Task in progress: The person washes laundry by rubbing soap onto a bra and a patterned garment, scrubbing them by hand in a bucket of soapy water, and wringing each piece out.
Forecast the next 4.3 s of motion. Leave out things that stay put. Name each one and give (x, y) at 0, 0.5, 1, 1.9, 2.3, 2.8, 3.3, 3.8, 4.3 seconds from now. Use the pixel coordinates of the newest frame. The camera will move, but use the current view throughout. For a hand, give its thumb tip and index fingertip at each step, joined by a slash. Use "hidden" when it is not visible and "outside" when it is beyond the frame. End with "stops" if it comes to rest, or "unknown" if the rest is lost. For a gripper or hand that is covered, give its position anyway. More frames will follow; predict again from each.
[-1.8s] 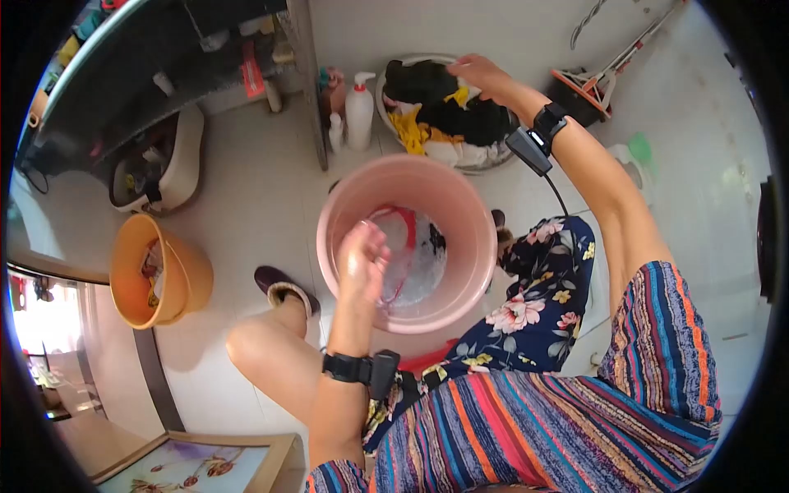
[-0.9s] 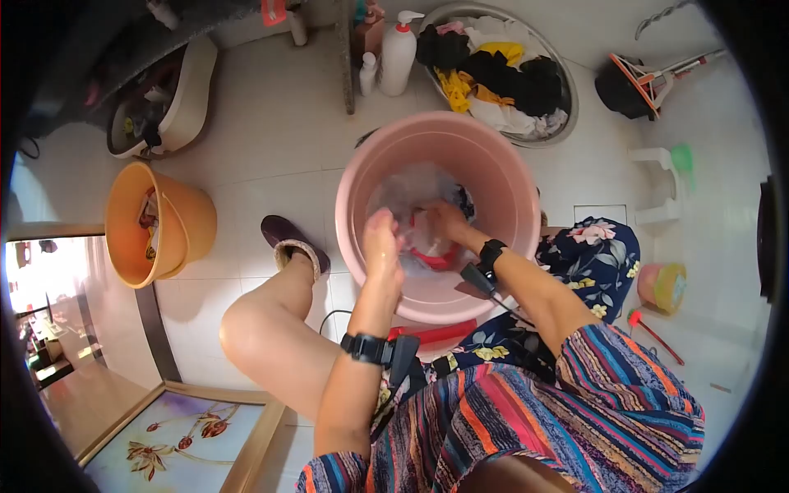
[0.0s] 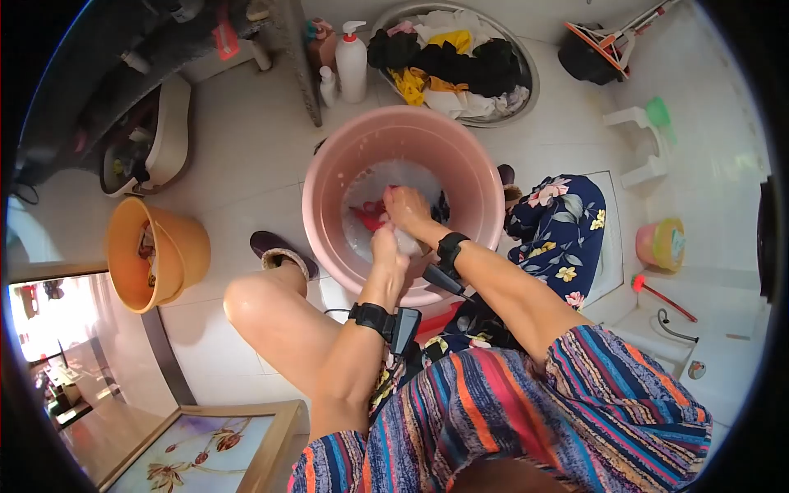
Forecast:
red bra with beige cups: (388, 228) (403, 228) (409, 221) (388, 220) (382, 231) (398, 227) (350, 193) (376, 238) (352, 227)
left hand: (389, 216)/(396, 212) (392, 212)/(403, 209) (402, 236)/(387, 204) (366, 187)/(382, 184) (371, 195)/(371, 189) (396, 220)/(355, 165) (410, 216)/(403, 183) (404, 216)/(409, 209) (384, 198)/(388, 190)
right hand: (381, 194)/(391, 210) (404, 198)/(408, 212) (408, 198)/(400, 186) (438, 164)/(433, 155) (392, 241)/(387, 225) (414, 210)/(407, 198) (334, 117)/(330, 113) outside unknown

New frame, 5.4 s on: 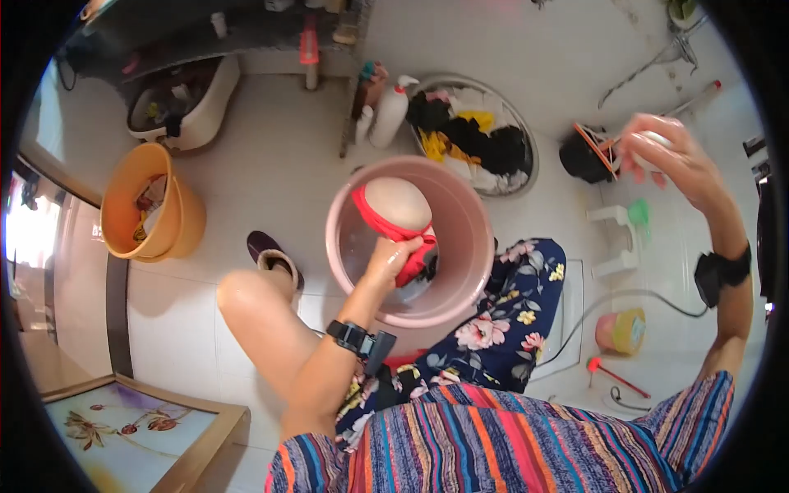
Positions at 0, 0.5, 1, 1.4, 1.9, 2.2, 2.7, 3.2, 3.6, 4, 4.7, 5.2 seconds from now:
red bra with beige cups: (397, 219) (432, 226) (438, 249) (371, 231) (391, 240) (381, 227) (406, 228) (434, 242) (415, 233) (398, 227) (365, 234) (381, 245)
white soap bar: (650, 149) (514, 209) (430, 244) (392, 259) (409, 259) (418, 260) (426, 222) (433, 225) (437, 227) (442, 229) (391, 227) (411, 98)
left hand: (422, 237)/(420, 224) (438, 272)/(439, 253) (446, 282)/(447, 264) (385, 228)/(395, 227) (375, 227)/(386, 222) (367, 210)/(376, 203) (398, 216)/(406, 210) (394, 218)/(415, 212) (403, 214)/(426, 209) (383, 219)/(385, 212) (385, 218)/(395, 217) (386, 222)/(400, 221)
right hand: (626, 140)/(623, 155) (415, 247)/(414, 243) (455, 230)/(435, 230) (392, 244)/(394, 234) (412, 246)/(399, 245) (414, 247)/(395, 245) (412, 216)/(400, 215) (395, 216)/(393, 211) (439, 219)/(424, 220) (426, 221)/(421, 208) (378, 218)/(383, 217) (383, 215)/(380, 222)

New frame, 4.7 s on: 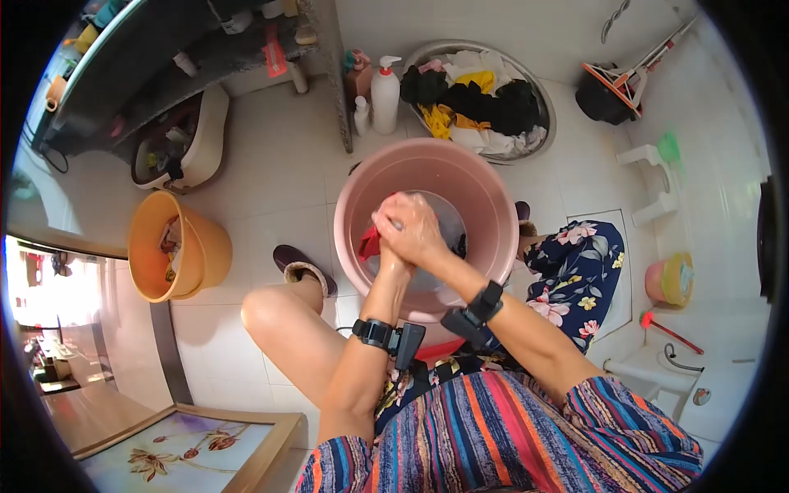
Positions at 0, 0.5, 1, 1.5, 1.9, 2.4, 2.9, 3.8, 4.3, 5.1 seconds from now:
red bra with beige cups: (376, 234) (395, 242) (397, 224) (417, 239) (433, 250) (443, 247) (420, 261) (428, 271) (450, 247) (463, 245)
white soap bar: (397, 224) (362, 73) outside hidden hidden hidden hidden hidden hidden hidden
right hand: (379, 218)/(385, 216) (389, 211)/(390, 218) outside unknown

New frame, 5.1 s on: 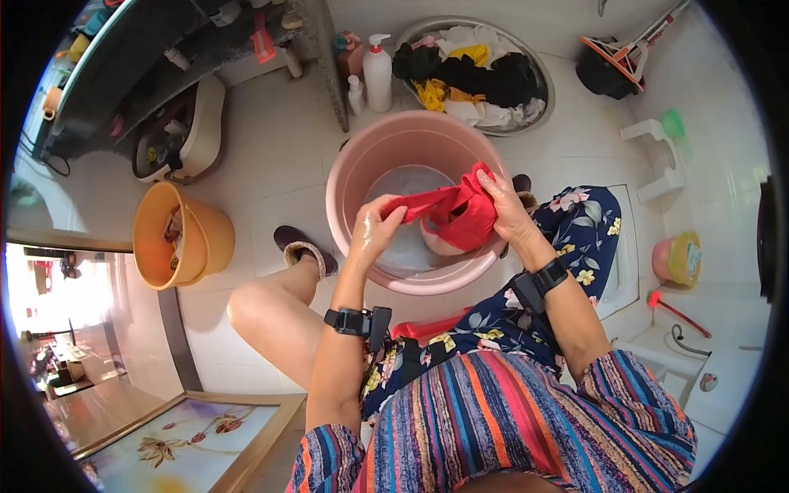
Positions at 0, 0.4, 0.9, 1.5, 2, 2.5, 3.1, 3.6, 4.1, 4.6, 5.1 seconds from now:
red bra with beige cups: (454, 216) (419, 200) (428, 210) (452, 217) (440, 215) (446, 220) (433, 224) (413, 207) (384, 226) (398, 207) (397, 210)
left hand: (403, 207)/(406, 202) (398, 173)/(409, 178) (401, 175)/(415, 184) (435, 184)/(434, 192) (434, 201)/(433, 196) (443, 218)/(457, 201) (427, 198)/(427, 195) (378, 171)/(399, 181) (381, 176)/(408, 190) (378, 171)/(399, 177) (395, 196)/(411, 197)
right hand: (479, 172)/(468, 172) (441, 216)/(436, 217) (420, 177)/(425, 181) (461, 159)/(457, 182) (457, 191)/(444, 185) (448, 191)/(445, 191) (444, 205)/(437, 203) (415, 197)/(419, 189) (395, 173)/(406, 189) (399, 176)/(397, 167) (387, 201)/(398, 215)

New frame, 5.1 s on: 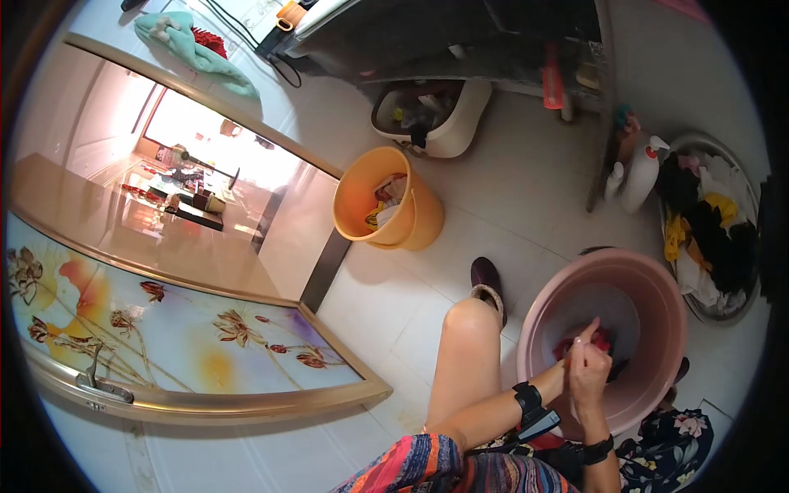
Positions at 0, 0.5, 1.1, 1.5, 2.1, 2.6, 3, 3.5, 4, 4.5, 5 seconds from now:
red bra with beige cups: (584, 343) (602, 345) (591, 345) (598, 336) (590, 332) (577, 336) (589, 354) (574, 351) (591, 340) (582, 332) (581, 337)
left hand: (591, 323)/(602, 333) (604, 318)/(606, 325) (603, 337)/(602, 340) (605, 342)/(602, 341) (595, 329)/(608, 340) (588, 328)/(593, 330) (599, 336)/(601, 338) (580, 321)/(590, 326) (594, 329)/(592, 327) (572, 317)/(584, 320) (583, 314)/(579, 305)
right hand: (584, 338)/(582, 353) (646, 319)/(632, 329) (611, 335)/(604, 339) (611, 331)/(617, 322) (604, 326)/(606, 326) (599, 320)/(598, 332) (607, 314)/(598, 313) (591, 318)/(589, 324) (603, 327)/(602, 319) (569, 336)/(575, 340) (589, 337)/(598, 325)

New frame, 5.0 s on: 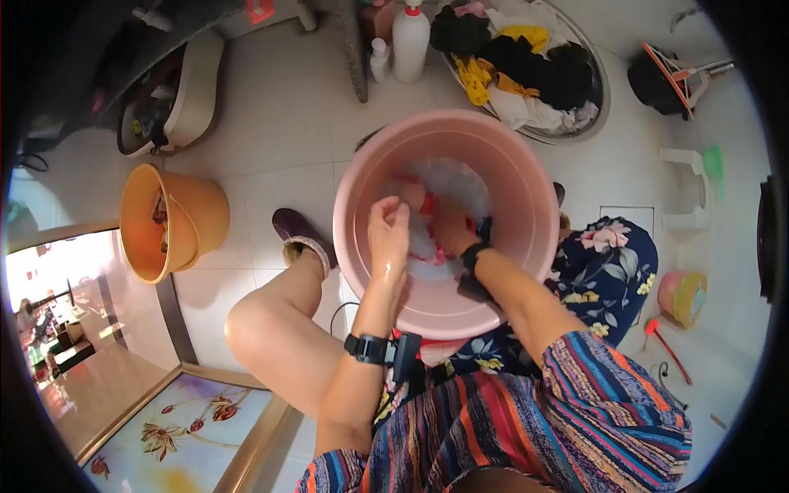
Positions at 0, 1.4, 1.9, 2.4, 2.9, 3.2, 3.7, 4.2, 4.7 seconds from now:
red bra with beige cups: (425, 222) (436, 219) (436, 216) (440, 251) (447, 236) (424, 262) (439, 236) (473, 251) (467, 263)
left hand: (403, 205)/(393, 198) (387, 197)/(390, 194) (414, 202)/(408, 201) (419, 210)/(431, 218) (405, 214)/(433, 215) (420, 232)/(442, 234) (419, 209)/(435, 208) (440, 236)/(458, 231) (486, 283)/(483, 266)
right hand: (434, 217)/(436, 201) (436, 187)/(432, 171) (438, 191)/(435, 183) (457, 267)/(446, 259) (471, 255)/(458, 233) (444, 308)/(430, 293) (496, 216)/(478, 211) (502, 194)/(479, 196) (460, 204)/(460, 216)

